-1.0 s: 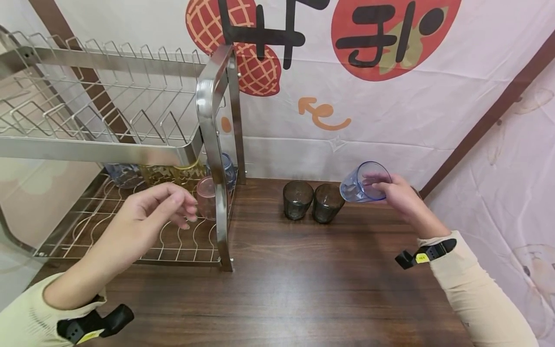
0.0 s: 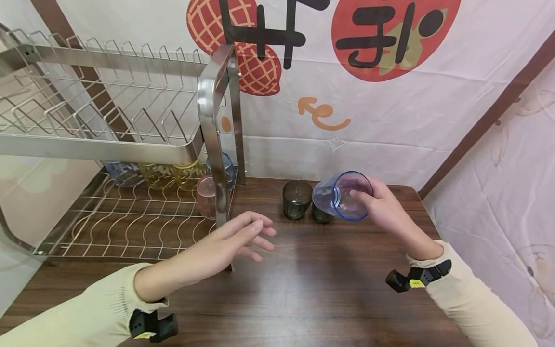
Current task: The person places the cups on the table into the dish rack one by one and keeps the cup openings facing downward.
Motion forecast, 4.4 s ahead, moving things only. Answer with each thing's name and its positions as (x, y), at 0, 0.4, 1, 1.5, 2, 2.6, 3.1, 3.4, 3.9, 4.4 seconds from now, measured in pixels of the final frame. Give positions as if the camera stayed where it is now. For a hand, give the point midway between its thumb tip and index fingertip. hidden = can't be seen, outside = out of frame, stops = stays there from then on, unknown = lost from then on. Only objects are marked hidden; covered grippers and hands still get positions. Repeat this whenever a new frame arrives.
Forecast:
blue translucent cup: (343, 196) (332, 207) (306, 226) (290, 233) (286, 232) (282, 235) (279, 238) (278, 239) stops
left hand: (257, 224) (270, 222) (276, 214) (279, 212) (280, 215) (277, 220) (273, 222) (275, 222) (276, 223) (276, 226)
right hand: (334, 187) (323, 191) (302, 203) (290, 216) (282, 228) (278, 238) (295, 212) (305, 196) (318, 181) (324, 176)

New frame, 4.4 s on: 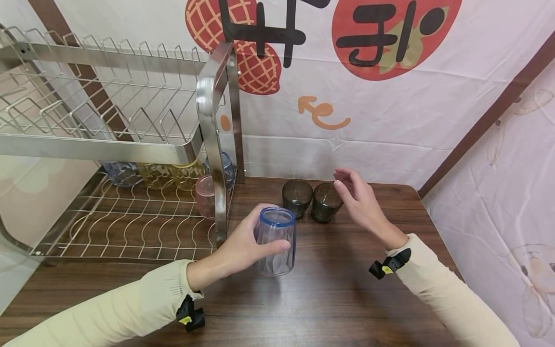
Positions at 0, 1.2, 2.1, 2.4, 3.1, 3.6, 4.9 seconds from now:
blue translucent cup: (275, 242) (262, 258) (227, 265) (205, 261) (173, 235) (169, 212) (170, 192)
left hand: (276, 227) (265, 253) (228, 259) (207, 253) (174, 225) (166, 201) (162, 183)
right hand: (324, 176) (325, 189) (319, 195) (320, 200) stops

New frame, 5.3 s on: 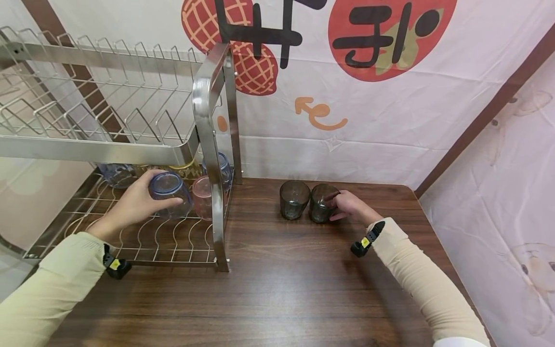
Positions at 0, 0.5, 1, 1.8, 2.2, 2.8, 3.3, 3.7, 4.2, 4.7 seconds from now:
left hand: (164, 187) (164, 187) (165, 188) (159, 181) (143, 171) (136, 174) (144, 185) (167, 206) (199, 229) (240, 244)

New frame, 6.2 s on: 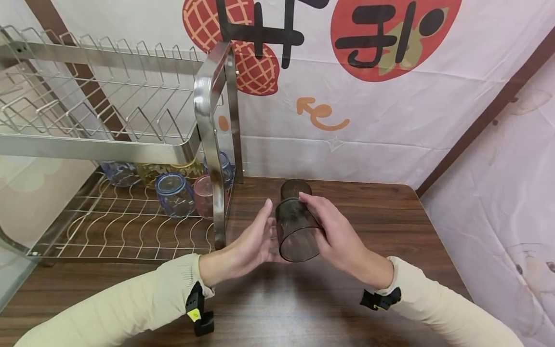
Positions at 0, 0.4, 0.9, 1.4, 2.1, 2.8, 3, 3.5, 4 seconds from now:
dark gray translucent cup: (298, 230) (290, 235) (289, 234) (285, 232) (282, 234) (277, 237) stops
left hand: (273, 211) (276, 209) (282, 215) (280, 216) (275, 219) (272, 220) stops
right hand: (296, 208) (289, 219) (287, 224) (277, 233) (284, 238) (301, 214) (304, 206) (308, 192) (309, 182)

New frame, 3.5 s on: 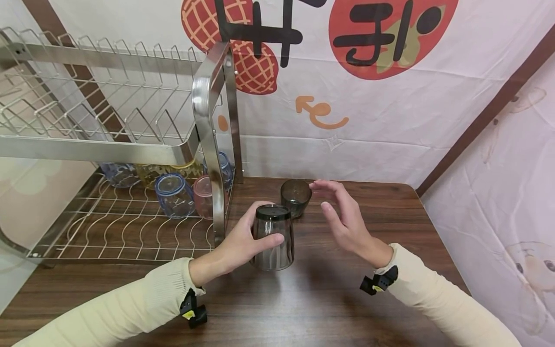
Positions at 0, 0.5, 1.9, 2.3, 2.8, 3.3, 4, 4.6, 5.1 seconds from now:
dark gray translucent cup: (273, 237) (273, 238) (267, 248) (265, 249) (254, 249) (231, 253) (186, 246) (151, 227) (134, 212)
left hand: (270, 221) (272, 224) (267, 243) (265, 244) (254, 241) (231, 245) (183, 236) (148, 213) (126, 197)
right hand: (307, 192) (309, 182) (294, 186) (291, 195) stops

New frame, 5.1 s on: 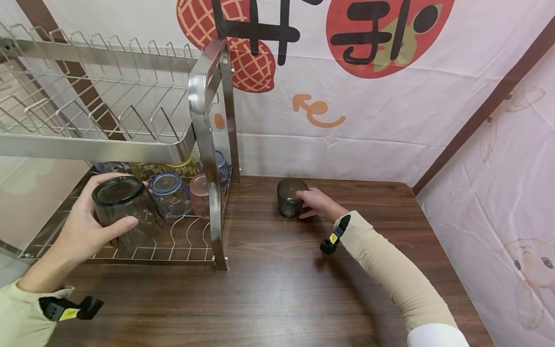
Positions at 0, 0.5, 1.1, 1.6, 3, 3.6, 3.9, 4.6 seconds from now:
dark gray translucent cup: (129, 212) (117, 199) (113, 192) (116, 190) (126, 196) (131, 196) stops
left hand: (121, 197) (107, 185) (104, 179) (106, 177) (118, 184) stops

